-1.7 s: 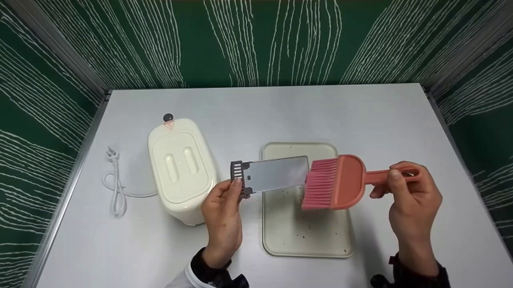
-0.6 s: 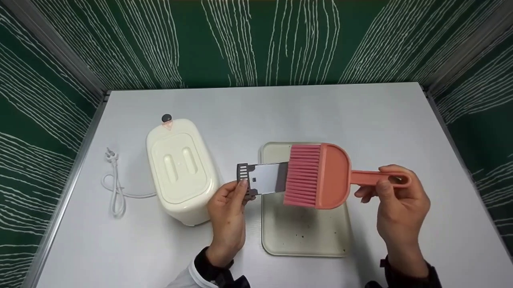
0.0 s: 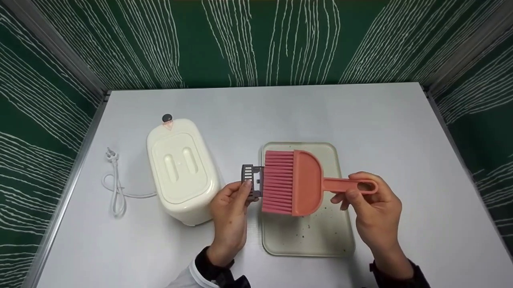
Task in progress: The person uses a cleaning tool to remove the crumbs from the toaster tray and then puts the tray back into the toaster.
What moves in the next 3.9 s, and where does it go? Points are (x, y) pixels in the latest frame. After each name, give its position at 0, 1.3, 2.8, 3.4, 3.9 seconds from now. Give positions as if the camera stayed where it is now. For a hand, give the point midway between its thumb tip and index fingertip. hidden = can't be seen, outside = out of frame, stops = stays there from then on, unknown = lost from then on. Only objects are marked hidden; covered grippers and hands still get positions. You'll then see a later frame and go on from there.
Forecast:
metal crumb tray with gray handle: (258, 182) (272, 179) (268, 174) (268, 170) (275, 178)
pink hand brush: (306, 184) (326, 177) (344, 177) (347, 180) (343, 177)
left hand: (261, 182) (256, 182) (250, 181) (251, 181) (261, 184)
right hand: (357, 180) (376, 171) (393, 166) (395, 168) (399, 167)

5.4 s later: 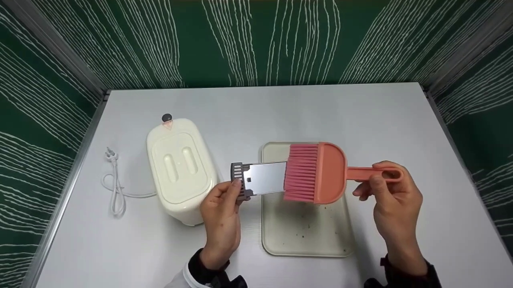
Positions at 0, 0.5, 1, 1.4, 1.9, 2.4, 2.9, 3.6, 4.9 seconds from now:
metal crumb tray with gray handle: (268, 178) (266, 176) (262, 177) (260, 174) (257, 168) (265, 171) (272, 174) (278, 183) (278, 184)
pink hand brush: (330, 173) (342, 169) (341, 174) (338, 178) (335, 184) (340, 179) (354, 172) (379, 166) (395, 176)
left hand: (251, 182) (247, 181) (243, 181) (242, 180) (240, 181) (247, 183) (255, 185) (260, 193) (262, 195)
right hand: (380, 168) (391, 166) (390, 166) (386, 168) (378, 171) (384, 170) (403, 167) (427, 170) (417, 191)

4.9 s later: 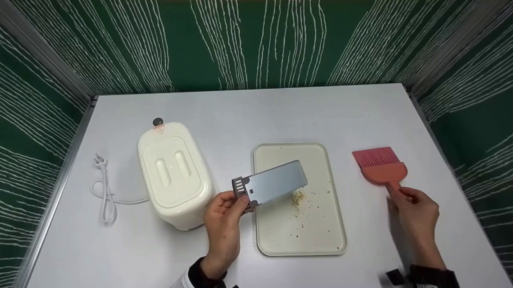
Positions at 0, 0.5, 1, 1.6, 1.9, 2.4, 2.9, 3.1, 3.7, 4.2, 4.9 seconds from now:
metal crumb tray with gray handle: (272, 184) (271, 185) (274, 186) (279, 186) (282, 187) (286, 190) (278, 192) (279, 192) (273, 202) (256, 228) (243, 246)
left hand: (256, 195) (256, 195) (259, 198) (261, 195) (271, 204) (282, 218) (279, 217) (267, 211) (209, 211) (175, 193) (173, 190)
right hand: (405, 186) (404, 193) (395, 188) (340, 185) (311, 198) (292, 212) (294, 216) (295, 217) (290, 228) (280, 253) (268, 268)

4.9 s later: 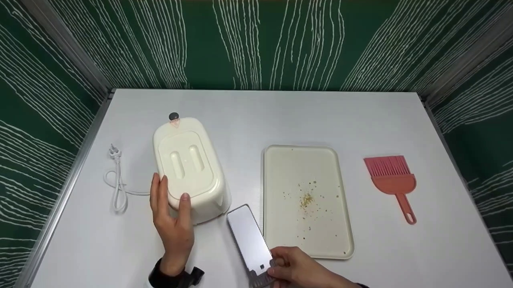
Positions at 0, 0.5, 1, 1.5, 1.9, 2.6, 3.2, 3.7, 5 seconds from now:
metal crumb tray with gray handle: (250, 244) (241, 251) (231, 253) (225, 251) (222, 250) (219, 245) (217, 242) (216, 239) (214, 231)
right hand: (274, 267) (268, 274) (259, 277) (255, 275) (248, 273) (240, 266) (239, 258) (236, 248) (231, 235)

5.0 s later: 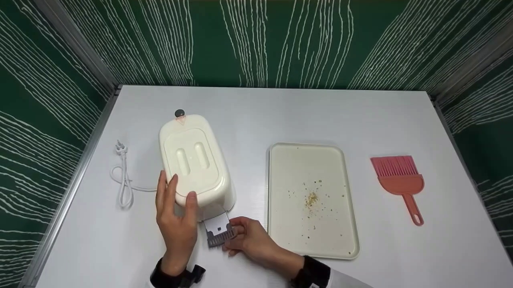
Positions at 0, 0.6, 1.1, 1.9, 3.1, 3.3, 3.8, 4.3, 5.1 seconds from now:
metal crumb tray with gray handle: (219, 229) (217, 224) (216, 223) (214, 221) (214, 221) (214, 220) (212, 219) (210, 220) hidden
right hand: (235, 233) (233, 226) (232, 221) (232, 218) stops

